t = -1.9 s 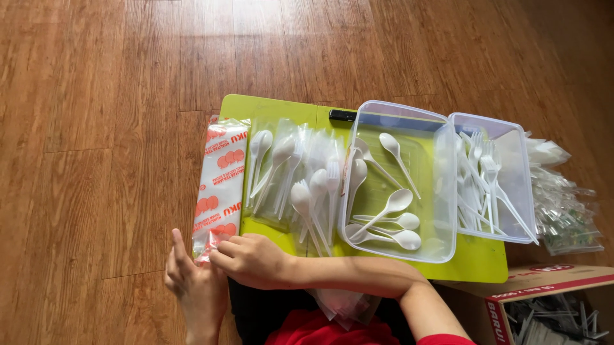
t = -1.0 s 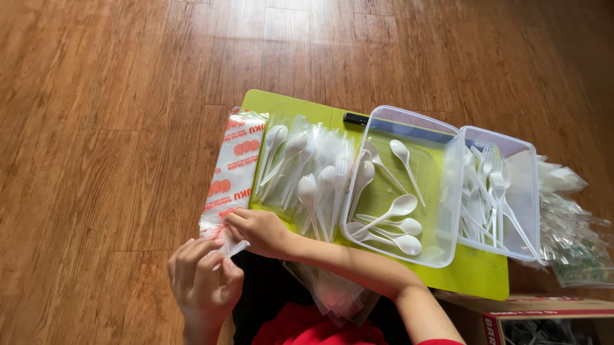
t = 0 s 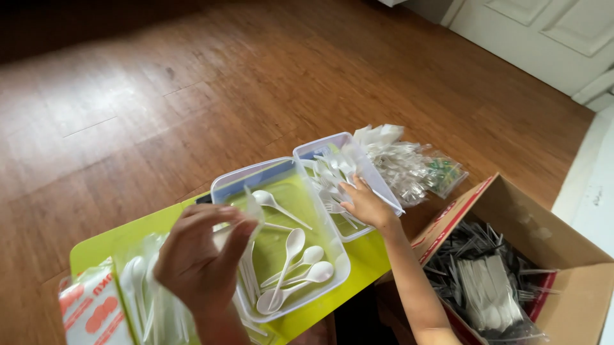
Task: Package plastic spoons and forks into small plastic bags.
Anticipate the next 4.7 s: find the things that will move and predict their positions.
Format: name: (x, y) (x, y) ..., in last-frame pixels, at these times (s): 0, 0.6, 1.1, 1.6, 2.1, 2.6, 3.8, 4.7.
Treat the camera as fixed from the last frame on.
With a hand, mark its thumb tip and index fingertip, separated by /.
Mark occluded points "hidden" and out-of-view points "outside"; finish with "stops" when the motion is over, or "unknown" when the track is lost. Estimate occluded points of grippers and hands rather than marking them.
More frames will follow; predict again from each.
small clear plastic bag: (240, 216) (231, 198) (257, 201) (245, 195) (221, 200) (226, 196) (298, 210) (296, 212)
white plastic fork: hidden hidden hidden hidden (363, 177) (370, 123) (389, 181) (386, 177)
left hand: (254, 218)/(228, 212) (239, 198)/(223, 183) (259, 195)/(253, 188) (248, 190)/(241, 188) (232, 187)/(214, 175) (238, 192)/(220, 175) (301, 218)/(293, 209) (301, 220)/(293, 209)
right hand: (343, 205)/(341, 185) (361, 187)/(357, 172) (354, 191)/(353, 178) (355, 196)/(355, 192) (360, 188)/(360, 188) (394, 155)/(389, 159) (324, 208)/(324, 203) (324, 207)/(324, 203)

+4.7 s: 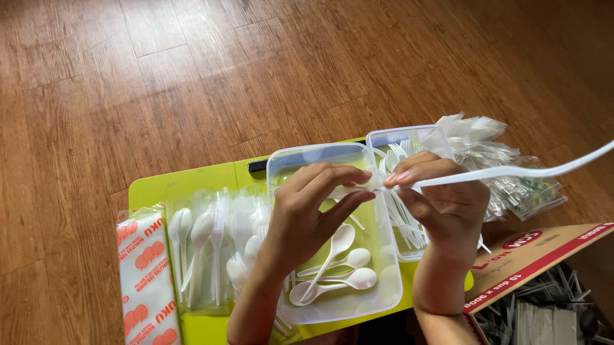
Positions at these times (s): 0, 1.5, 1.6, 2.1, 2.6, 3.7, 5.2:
small clear plastic bag: (366, 184) (372, 191) (371, 189) (375, 187) (375, 191) (351, 190) (361, 193)
white plastic fork: (499, 172) (510, 168) (507, 166) (512, 156) (483, 164) (471, 182) (365, 191)
left hand: (372, 195)/(366, 181) (378, 206)/(373, 191) (376, 203)/(371, 192) (376, 200)/(374, 191) (373, 200)/(371, 190) (372, 195)/(373, 168) (372, 200)/(368, 173)
right hand: (401, 187)/(403, 182) (401, 192)/(406, 183) (397, 192)/(400, 183) (409, 187)/(409, 178) (394, 192)/(387, 186) (430, 185)/(424, 141) (401, 211)/(394, 176)

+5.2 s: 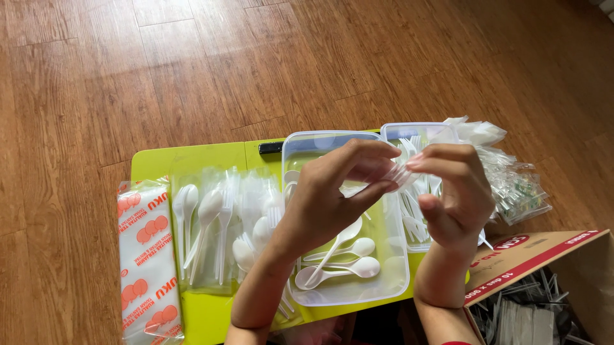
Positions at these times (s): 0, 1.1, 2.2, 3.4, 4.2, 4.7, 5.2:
small clear plastic bag: (384, 177) (339, 163) (341, 154) (315, 149) (359, 156) (366, 162) (372, 162)
white plastic fork: (389, 175) (336, 171) (334, 156) (307, 148) (350, 157) (354, 163) (360, 163)
white plastic spoon: hidden hidden hidden (356, 194) (521, 180) (519, 191) (525, 192)
left hand: (396, 184)/(395, 158) (354, 152)/(336, 115) (358, 153)/(345, 118) (331, 150)/(283, 137) (381, 163)/(367, 138) (384, 166)/(370, 146) (387, 169)/(374, 147)
right hand: (424, 196)/(415, 163) (322, 242)/(305, 213) (296, 211)/(297, 212) (359, 203)/(373, 189) (578, 206)/(598, 196) (595, 220)/(587, 217) (605, 228)/(605, 221)

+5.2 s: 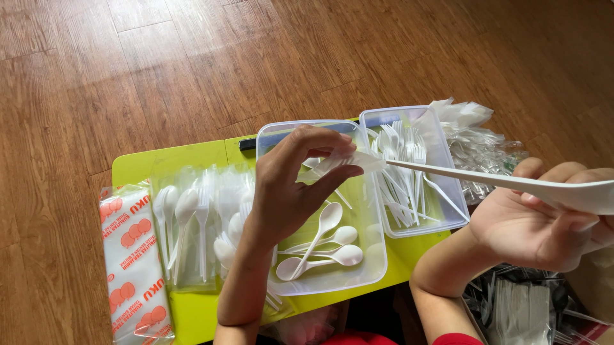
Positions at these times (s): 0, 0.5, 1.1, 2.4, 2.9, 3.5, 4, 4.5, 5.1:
small clear plastic bag: (343, 162) (347, 169) (371, 184) (359, 178) (380, 163) (400, 173) (371, 163) (320, 163) (183, 206)
white plastic fork: (331, 164) (339, 170) (356, 184) (359, 176) (384, 165) (417, 169) (390, 156) (331, 165) (193, 189)
white plastic spoon: (504, 181) (486, 174) (451, 163) (352, 180) (372, 164) (381, 175) (355, 167) (306, 169) (170, 201)
left hand: (359, 168)/(344, 147) (369, 180)/(357, 153) (386, 193)/(384, 162) (386, 187)/(375, 141) (364, 188)/(361, 157) (362, 186)/(356, 181) (366, 195)/(360, 149) (300, 161)/(295, 161) (151, 170)/(154, 164)
right hand: (584, 214)/(584, 207) (528, 193)/(569, 169) (492, 173)/(517, 153) (367, 186)/(368, 172) (409, 165)/(426, 159) (379, 189)/(412, 142) (385, 174)/(403, 159) (349, 177)/(352, 167) (336, 157)/(329, 159)

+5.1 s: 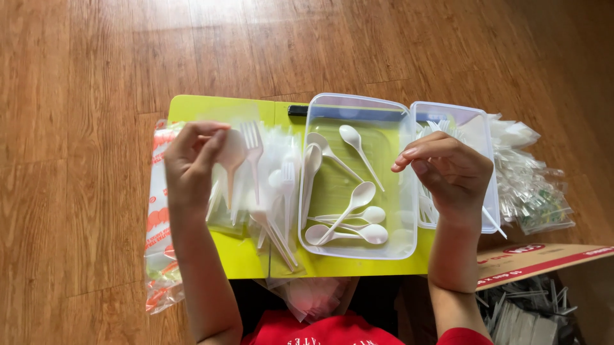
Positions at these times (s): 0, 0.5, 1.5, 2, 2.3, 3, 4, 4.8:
pack of plastic bags with red print: (161, 216) (161, 216) (161, 216) (161, 216) (161, 216) (161, 216) (161, 216) (177, 205)
small clear plastic bag: (242, 172) (256, 183) (267, 173) (276, 186) (271, 187) (267, 182) (270, 178) (270, 194)
white plastic fork: (254, 158) (261, 157) (272, 154) (273, 168) (264, 165) (262, 169) (267, 169) (268, 187)
white plastic spoon: (231, 165) (240, 158) (252, 148) hidden hidden hidden hidden hidden
left hand: (222, 131)/(225, 126) (251, 137)/(230, 117) (289, 178)/(252, 147) (281, 181)/(249, 156) (266, 182)/(251, 157) (281, 186)/(248, 159) (285, 190)/(270, 163) (176, 284)/(186, 275)
right hand: (412, 158)/(405, 158) (396, 151)/(396, 146) (279, 293)/(268, 250) (295, 241)/(285, 226) (293, 239)/(281, 225) (286, 218)/(283, 195) (274, 240)/(275, 205) (218, 289)/(201, 272)

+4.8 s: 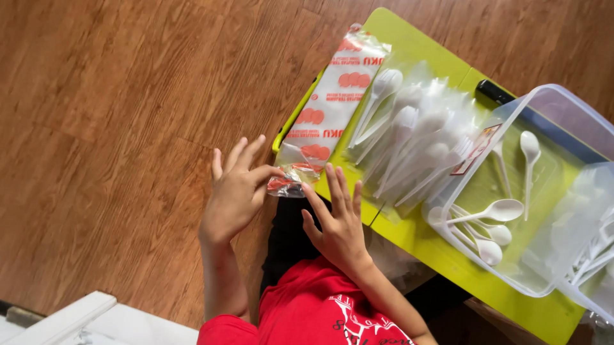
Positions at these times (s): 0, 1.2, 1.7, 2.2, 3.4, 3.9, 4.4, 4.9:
pack of plastic bags with red print: (331, 110) (321, 108) (326, 108) (321, 111) outside stops
small clear plastic bag: hidden hidden hidden (275, 189) outside outside outside outside
left hand: (271, 180)/(283, 177) (284, 173)/(288, 168) (283, 171)/(272, 138) (277, 166)/(268, 139) outside outside outside outside
right hand: (304, 208)/(303, 184) (288, 186)/(289, 180) (287, 178)/(292, 176) (271, 200)/(271, 202) (599, 260)/outside (601, 258)/(609, 258) outside outside

